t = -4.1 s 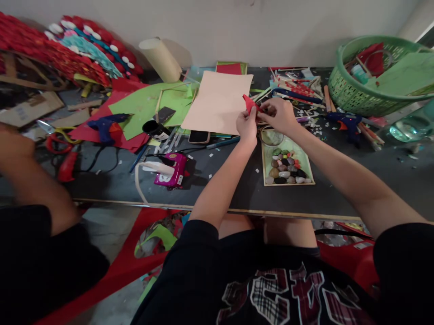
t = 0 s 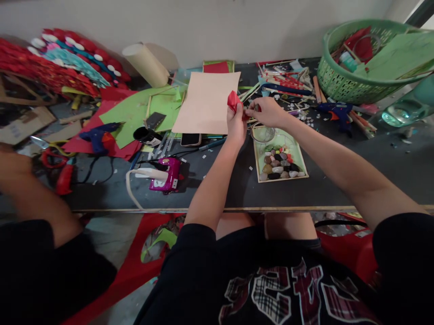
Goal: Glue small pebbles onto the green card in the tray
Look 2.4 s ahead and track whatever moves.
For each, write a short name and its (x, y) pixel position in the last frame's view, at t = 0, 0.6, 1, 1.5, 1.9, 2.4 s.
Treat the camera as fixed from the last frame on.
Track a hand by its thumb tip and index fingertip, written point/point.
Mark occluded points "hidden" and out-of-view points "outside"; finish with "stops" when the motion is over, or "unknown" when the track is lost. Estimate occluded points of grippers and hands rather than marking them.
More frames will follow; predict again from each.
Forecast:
crumpled red paper scrap: hidden (269, 94) (271, 104) (276, 114) (273, 110) (271, 115)
left hand: (238, 100)/(239, 99) (196, 246)/(184, 244) (253, 140)/(251, 124) (274, 120)/(273, 120) (268, 112)/(266, 119) (271, 107)/(268, 119)
right hand: (247, 111)/(249, 114) (258, 98)/(261, 99) (263, 96)/(266, 96) (278, 93)/(267, 109) (264, 114)/(269, 116) (277, 108)/(271, 117)

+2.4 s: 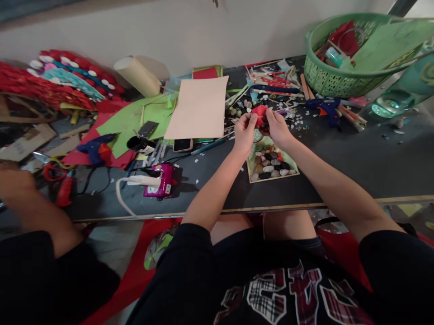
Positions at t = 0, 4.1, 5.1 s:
left hand: (258, 107)/(257, 120) (262, 130)/(264, 134) (264, 130)/(264, 135)
right hand: (265, 108)/(260, 118) (350, 43)/(339, 66) unknown

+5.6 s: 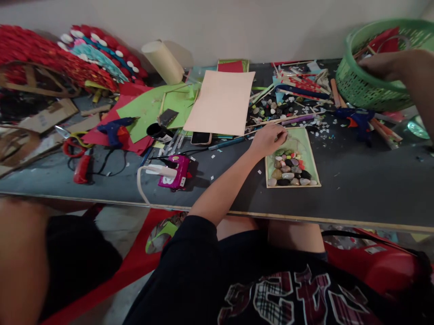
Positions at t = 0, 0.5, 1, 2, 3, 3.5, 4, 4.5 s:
small pebble: hidden hidden hidden hidden (296, 136) (290, 152) (293, 150) (295, 151)
left hand: (285, 134)/(284, 139) (285, 135)/(285, 139) (285, 135)/(286, 139) (273, 131)/(280, 124) (260, 119)/(262, 119) (264, 126)/(268, 126) (252, 112)/(257, 105) (256, 120)/(259, 119)

